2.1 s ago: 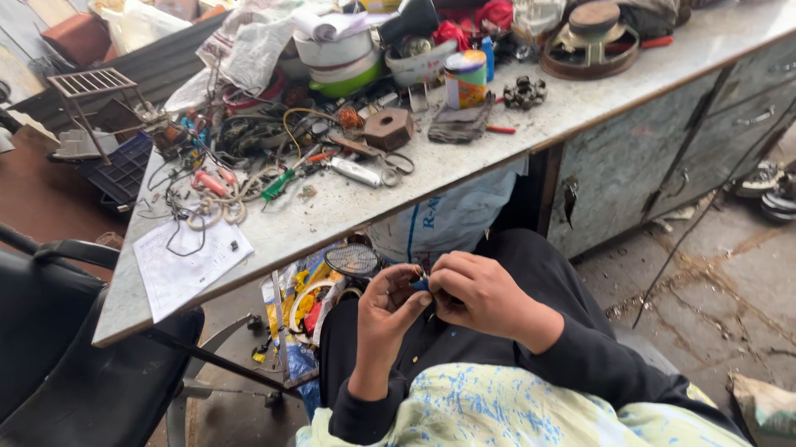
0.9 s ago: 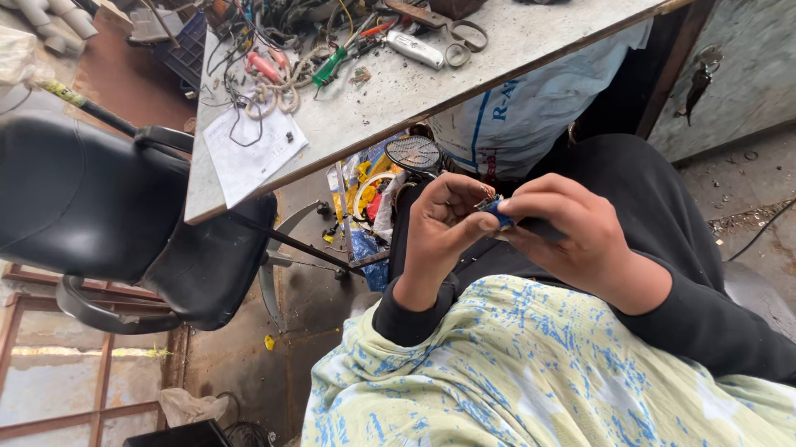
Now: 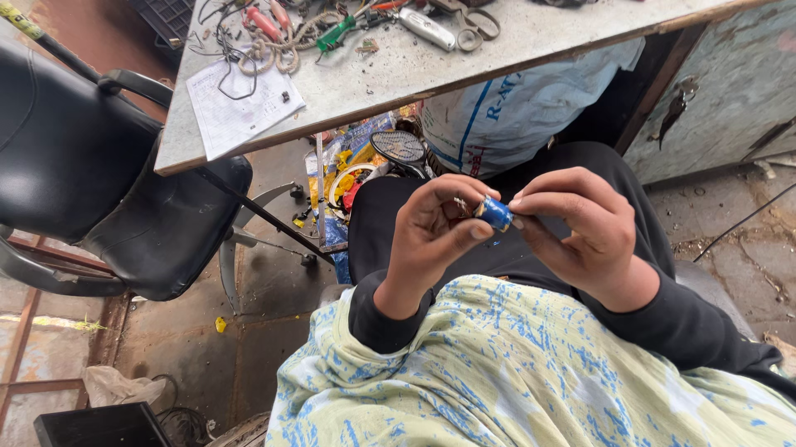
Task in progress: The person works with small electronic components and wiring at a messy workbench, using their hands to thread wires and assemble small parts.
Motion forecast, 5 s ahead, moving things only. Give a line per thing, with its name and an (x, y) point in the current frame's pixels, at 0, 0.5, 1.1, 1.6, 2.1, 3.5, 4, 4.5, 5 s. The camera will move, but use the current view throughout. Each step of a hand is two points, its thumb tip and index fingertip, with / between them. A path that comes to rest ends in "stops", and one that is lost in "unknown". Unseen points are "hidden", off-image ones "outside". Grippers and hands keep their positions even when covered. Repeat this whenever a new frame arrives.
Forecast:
small copper wire coil: (493, 214) (496, 221) (520, 233) (497, 214) (498, 213) (490, 182) (483, 164) (488, 174) (493, 165)
blue tape wrapper: (495, 214) (497, 221) (520, 235) (499, 214) (500, 213) (490, 183) (484, 162) (486, 172) (495, 162)
left hand: (485, 227)/(479, 198) (494, 241)/(475, 231) (520, 245)/(510, 253) (500, 232)/(487, 234) (497, 229)/(494, 215) (495, 201)/(501, 169) (482, 174)/(494, 151) (494, 191)/(482, 155) (500, 183)/(495, 154)
right hand: (514, 216)/(520, 200) (517, 237)/(529, 206) (536, 243)/(544, 228) (517, 222)/(521, 201) (516, 217)/(525, 205) (519, 199)/(515, 197) (499, 196)/(507, 172) (516, 176)/(511, 168) (519, 168)/(516, 161)

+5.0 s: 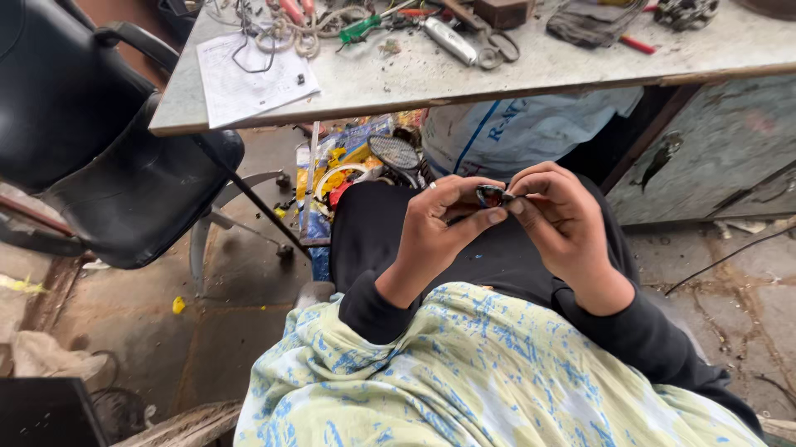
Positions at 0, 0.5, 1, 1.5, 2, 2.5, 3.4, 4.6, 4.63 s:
small copper wire coil: (491, 196) (460, 195) (458, 219) (471, 205) (473, 195) (475, 195) (469, 190) (478, 201) (477, 201)
blue tape wrapper: (494, 194) (479, 206) (465, 218) (471, 206) (477, 194) (486, 191) (481, 188) (490, 203) (489, 203)
left hand: (497, 213)/(495, 185) (472, 207)/(465, 181) (487, 233)/(459, 201) (495, 220)/(480, 191) (476, 209)/(476, 182) (470, 201)/(481, 181) (459, 194)/(476, 180) (469, 201)/(475, 189) (469, 202)/(475, 189)
right hand: (514, 203)/(513, 195) (485, 211)/(491, 192) (481, 218)/(486, 201) (476, 224)/(487, 185) (491, 188)/(490, 184) (504, 181)/(496, 186) (498, 180)/(494, 187) (516, 198)/(512, 205) (516, 196)/(511, 203)

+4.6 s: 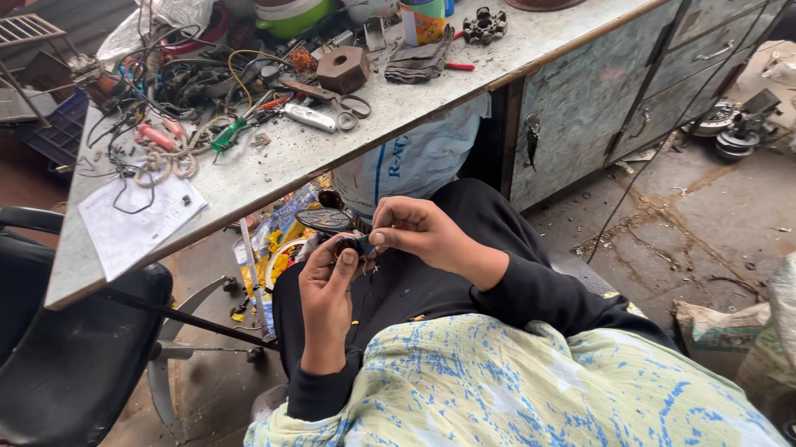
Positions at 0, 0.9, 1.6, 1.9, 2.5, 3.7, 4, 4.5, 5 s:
small copper wire coil: (352, 248) (346, 256) (357, 258) (362, 249) (348, 246) (356, 249) (357, 254) (358, 259) (368, 254)
blue tape wrapper: (363, 246) (351, 246) (370, 261) (371, 249) (360, 242) (363, 243) (364, 245) (364, 254) (376, 250)
left hand: (347, 252)/(352, 236) (361, 259)/(341, 246) (361, 263)/(360, 246) (353, 258)/(357, 241) (362, 252)/(347, 232) (367, 259)/(350, 244) (373, 261)/(354, 243) stops
right hand: (377, 235)/(380, 240) (358, 253)/(353, 246) (372, 254)/(375, 255) (374, 244)/(376, 248) (369, 247)/(362, 230) (374, 247)/(365, 236) (375, 243)/(367, 241) (373, 261)/(360, 243) (378, 233)/(377, 238)

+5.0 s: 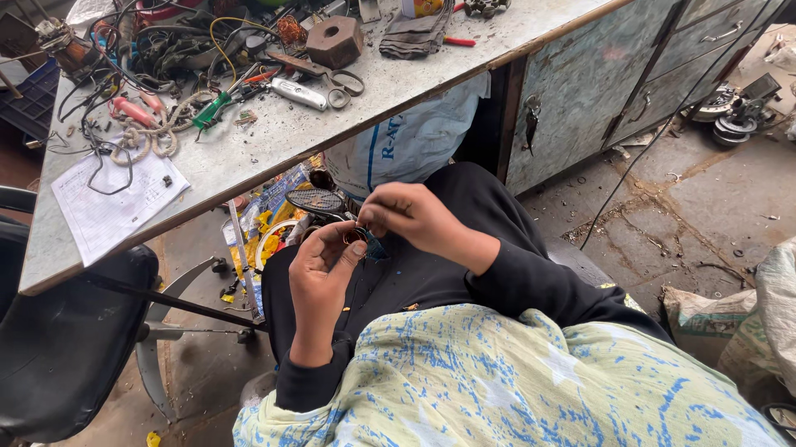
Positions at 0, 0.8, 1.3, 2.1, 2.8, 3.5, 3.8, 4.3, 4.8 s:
small copper wire coil: (356, 235) (337, 218) (327, 206) (347, 211) (338, 202) (351, 206) (349, 203) (354, 220) (361, 202)
blue tape wrapper: (364, 231) (338, 214) (332, 202) (361, 206) (365, 178) (367, 181) (367, 179) (372, 210) (406, 144)
left hand: (362, 246)/(352, 225) (351, 227)/(326, 201) (340, 212)/(326, 197) (363, 214)/(353, 202) (319, 213)/(338, 215) (346, 216)/(359, 211) (345, 213)/(358, 208) (358, 216)/(357, 213) (347, 212)/(346, 224)
right hand: (366, 214)/(365, 219) (348, 226)/(342, 210) (345, 214)/(338, 199) (366, 212)/(369, 209) (373, 178)/(374, 177) (371, 180)/(370, 174) (372, 173)/(370, 175) (371, 219)/(370, 216) (421, 129)/(419, 134)

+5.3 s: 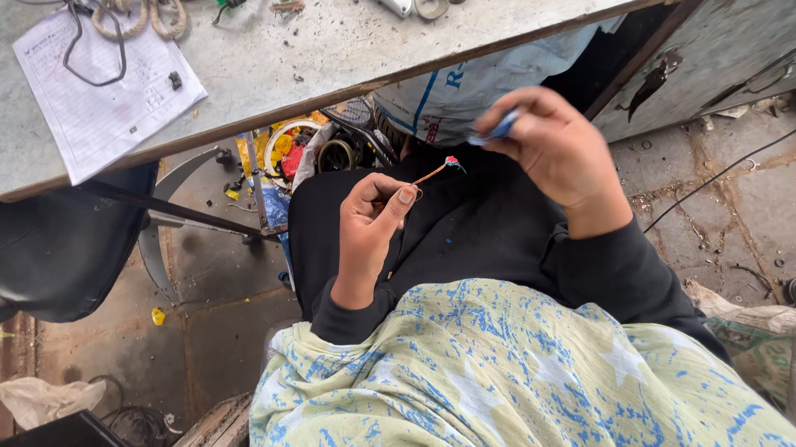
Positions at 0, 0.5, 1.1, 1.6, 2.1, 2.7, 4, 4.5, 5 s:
small copper wire coil: (423, 181) (442, 193) (417, 180) (416, 176) (438, 195) (424, 189) (430, 177) (427, 188) (425, 190)
blue tape wrapper: (500, 128) (566, 87) (639, 42) hidden hidden hidden hidden hidden hidden
left hand: (410, 191)/(411, 193) (429, 201)/(431, 213) (395, 195)/(402, 206) (396, 191)/(407, 199) (431, 194)/(432, 179) (433, 192)/(426, 191) (432, 194)/(428, 178) (419, 190)/(433, 187) (418, 187)/(431, 189)
right hand: (520, 118)/(501, 101) (475, 152)/(476, 151) (674, 13)/(663, 20) (450, 167)/(436, 144) (443, 181)/(434, 162) (447, 182)/(441, 170) (456, 163)/(452, 152) (453, 168)/(448, 151) (436, 195)/(431, 173)

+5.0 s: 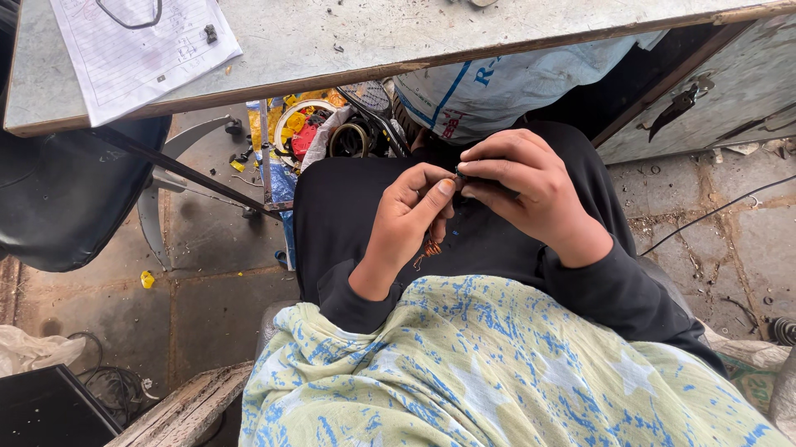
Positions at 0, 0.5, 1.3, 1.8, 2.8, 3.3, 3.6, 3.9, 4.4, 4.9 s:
small copper wire coil: (453, 186) (461, 188) (479, 193) (461, 192) (456, 173) (459, 168) (451, 176) (444, 170) (446, 151) (509, 195)
left hand: (445, 183)/(457, 186) (453, 194)/(462, 192) (468, 203)/(473, 203) (453, 195)/(467, 186) (438, 184)/(445, 167) (445, 188)/(445, 155) (446, 189)/(442, 165) (406, 175)/(404, 177) (369, 162)/(368, 165) (485, 211)/(487, 205)
right hand: (465, 193)/(465, 169) (478, 178)/(480, 170) (547, 112)/(557, 118) (491, 179)/(487, 171) (568, 113)/(568, 115) (553, 140)/(560, 106) (461, 191)/(456, 151) (479, 178)/(475, 155) (514, 149)/(513, 148) (565, 108)/(548, 116)

